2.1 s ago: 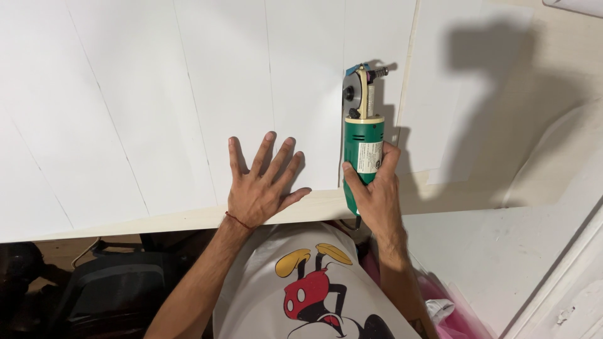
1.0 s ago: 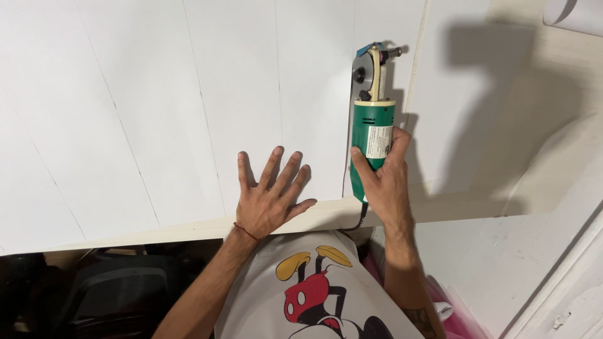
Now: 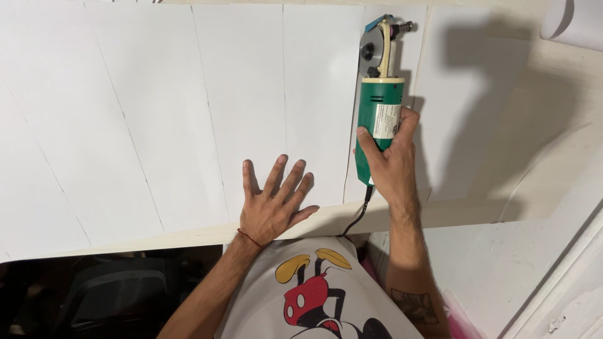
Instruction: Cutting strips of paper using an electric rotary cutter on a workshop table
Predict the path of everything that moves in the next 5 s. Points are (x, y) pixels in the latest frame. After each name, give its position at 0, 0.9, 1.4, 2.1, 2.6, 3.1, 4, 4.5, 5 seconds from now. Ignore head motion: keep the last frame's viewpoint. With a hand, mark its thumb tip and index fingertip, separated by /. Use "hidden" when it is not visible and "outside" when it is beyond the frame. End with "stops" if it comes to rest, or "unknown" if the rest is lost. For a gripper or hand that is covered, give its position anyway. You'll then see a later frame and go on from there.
green electric rotary cutter: (381, 100) (386, 72) (453, 111) (547, 251) (524, 239) (522, 248) (500, 237) (389, 238) (331, 237)
large white paper sheet with pencil lines: (202, 122) (202, 122) (202, 122) (202, 122) (202, 122) (202, 122) (202, 122) (139, 147) (138, 151)
white paper strip: hidden (405, 104) (405, 104) (431, 141) (471, 150) (497, 150) (502, 79) (437, 134) (437, 134)
white paper strip: (449, 99) (449, 99) (449, 99) (449, 99) (474, 126) (500, 137) (516, 70) (487, 108) hidden
white paper strip: (492, 118) (492, 118) (492, 118) (492, 118) (492, 118) (508, 145) (523, 78) (474, 126) (474, 126)
left hand: (321, 205)/(314, 176) (322, 206)/(315, 176) (325, 206)/(318, 176) (386, 193)/(388, 156) (415, 201)/(429, 171) (450, 195)/(471, 162) (454, 163)/(457, 139) (269, 203)/(266, 172) (292, 203)/(286, 174)
right hand: (363, 130)/(388, 114) (366, 102)/(393, 85) (447, 141)/(461, 117) (537, 279)/(516, 243) (521, 265)/(497, 237) (517, 273)/(496, 246) (496, 262)/(478, 232) (380, 269)/(393, 228) (318, 264)/(339, 237)

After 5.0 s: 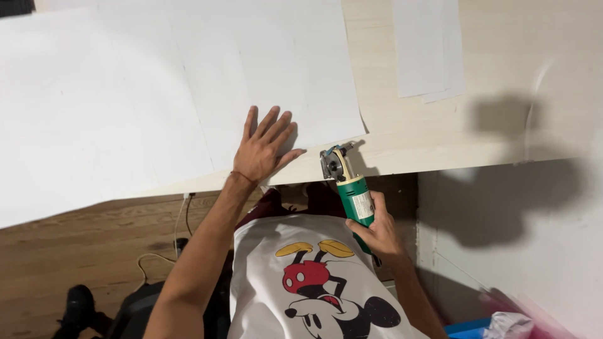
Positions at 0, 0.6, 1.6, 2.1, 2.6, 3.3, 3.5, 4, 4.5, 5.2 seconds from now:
green electric rotary cutter: (353, 195) (345, 187) (344, 180) (343, 177) (342, 173) (339, 163) (338, 160) (336, 153) (335, 144) (332, 130)
large white paper sheet with pencil lines: (174, 99) (185, 109) (205, 129) stops
right hand: (345, 223)/(362, 196) (335, 217)/(357, 191) (336, 209)/(357, 188) (334, 206)/(355, 187) (331, 201)/(354, 180) (326, 189)/(349, 168) (324, 188)/(348, 167) (322, 178)/(346, 159) (320, 170)/(342, 152) (318, 156)/(340, 138)

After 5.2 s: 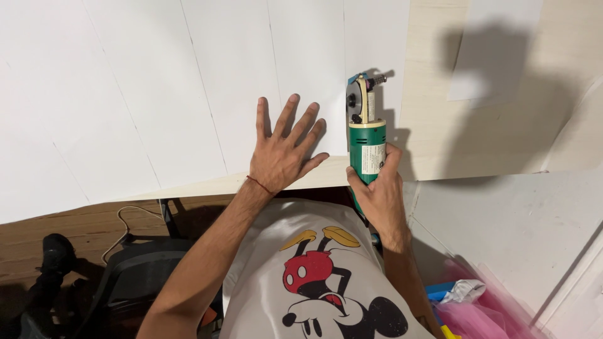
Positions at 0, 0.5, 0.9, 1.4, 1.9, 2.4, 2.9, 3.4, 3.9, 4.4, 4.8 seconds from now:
green electric rotary cutter: (367, 140) (368, 130) (370, 119) (370, 106) (371, 94) (371, 82) (371, 69) (370, 53) (371, 38) (371, 27) (371, 17)
right hand: (347, 170)/(374, 151) (349, 159)/(376, 139) (350, 150)/(377, 129) (351, 137)/(378, 117) (351, 126)/(379, 104) (352, 116)/(382, 92) (351, 105)/(380, 81) (352, 89)/(381, 65) (349, 76)/(380, 51) (349, 64)/(380, 39) (348, 56)/(381, 29)

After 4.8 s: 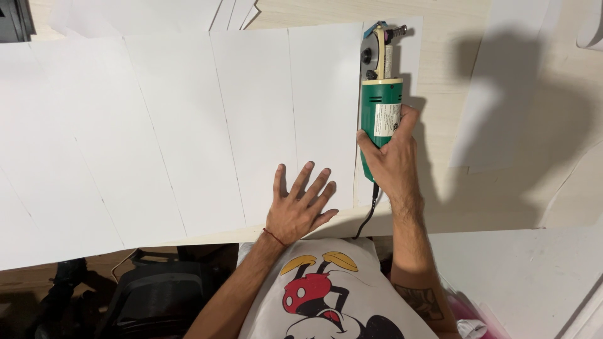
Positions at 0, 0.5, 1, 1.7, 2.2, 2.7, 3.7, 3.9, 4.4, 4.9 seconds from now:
green electric rotary cutter: (382, 102) (382, 92) (386, 75) (520, 245) (548, 302) (550, 292) (544, 269) (544, 276) (517, 279) (527, 273)
white paper strip: hidden hidden (397, 87) (397, 87) (394, 69) (475, 77) (443, 77) stops
white paper strip: hidden hidden outside outside outside outside outside outside outside (510, 84)
left hand: (341, 208)/(336, 184) (340, 210)/(336, 185) (342, 212)/(336, 186) (333, 199)/(331, 173) (379, 129)/(387, 111) (441, 129)/(454, 110) (440, 122)/(445, 84) (400, 21)/outside outside (429, 105)/(474, 77)
right hand: (360, 132)/(390, 111) (360, 125)/(392, 102) (363, 105)/(390, 84) (491, 275)/(496, 234) (517, 322)/(517, 290) (529, 311)/(535, 278) (527, 290)/(526, 259) (527, 297)/(531, 265) (503, 298)/(503, 268) (512, 292)/(515, 261)

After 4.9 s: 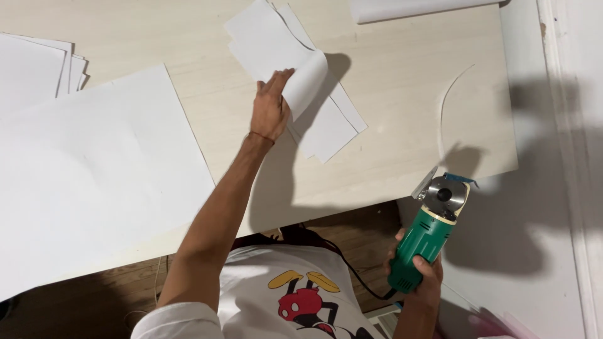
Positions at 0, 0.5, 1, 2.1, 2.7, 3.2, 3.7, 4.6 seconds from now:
green electric rotary cutter: (429, 231) (446, 231) (445, 231) (291, 233) (275, 232) (274, 230) (269, 230) (253, 231)
large white paper sheet with pencil lines: (94, 179) (94, 179) (94, 179) (66, 194) (73, 199) (86, 202) (102, 200) (102, 200)
white paper strip: (280, 58) (291, 81) (297, 105) stops
left hand: (274, 104)/(293, 71) (287, 124)/(314, 108) (309, 114)/(280, 77) (228, 209)/(204, 171) (222, 202)/(204, 170) (218, 199)/(202, 168) (210, 190)/(201, 169) (206, 186)/(201, 168)
right hand: (416, 256)/(419, 224) (434, 257)/(433, 226) (439, 255)/(430, 226) (287, 262)/(299, 233) (268, 262)/(290, 235) (271, 262)/(289, 237) (267, 262)/(284, 235) (254, 263)/(268, 233)

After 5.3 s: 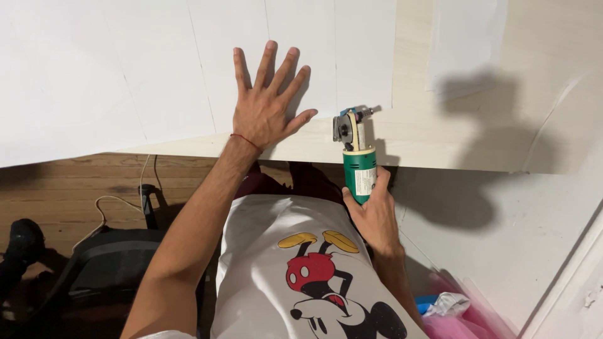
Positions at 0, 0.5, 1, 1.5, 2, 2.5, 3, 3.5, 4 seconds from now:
green electric rotary cutter: (359, 162) (359, 158) (360, 155) (360, 149) (360, 142) (359, 132) (360, 120) (360, 107) (360, 91)
right hand: (346, 190)/(370, 172) (346, 186)/(370, 168) (344, 183)/(371, 165) (343, 176)/(370, 157) (343, 169)/(370, 151) (342, 159)/(370, 140) (344, 146)/(371, 128) (341, 134)/(368, 116) (341, 118)/(370, 99)

